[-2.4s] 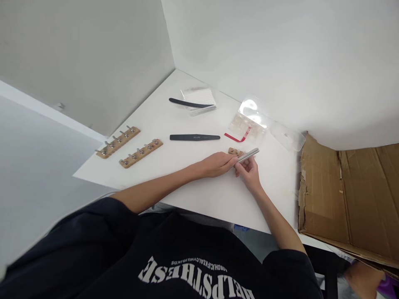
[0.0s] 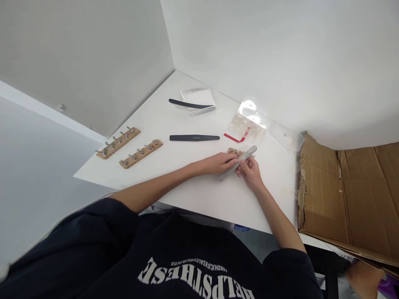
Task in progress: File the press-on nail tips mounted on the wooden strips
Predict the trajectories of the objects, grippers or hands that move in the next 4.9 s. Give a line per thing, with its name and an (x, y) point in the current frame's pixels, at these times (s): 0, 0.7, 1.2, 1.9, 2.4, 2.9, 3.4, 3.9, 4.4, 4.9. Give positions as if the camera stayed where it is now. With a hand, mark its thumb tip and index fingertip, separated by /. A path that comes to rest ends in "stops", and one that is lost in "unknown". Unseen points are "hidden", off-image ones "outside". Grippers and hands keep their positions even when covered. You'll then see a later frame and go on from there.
right hand: (240, 160)/(240, 161) (234, 165)/(237, 166) (237, 163)/(239, 165) (238, 161)/(240, 164) stops

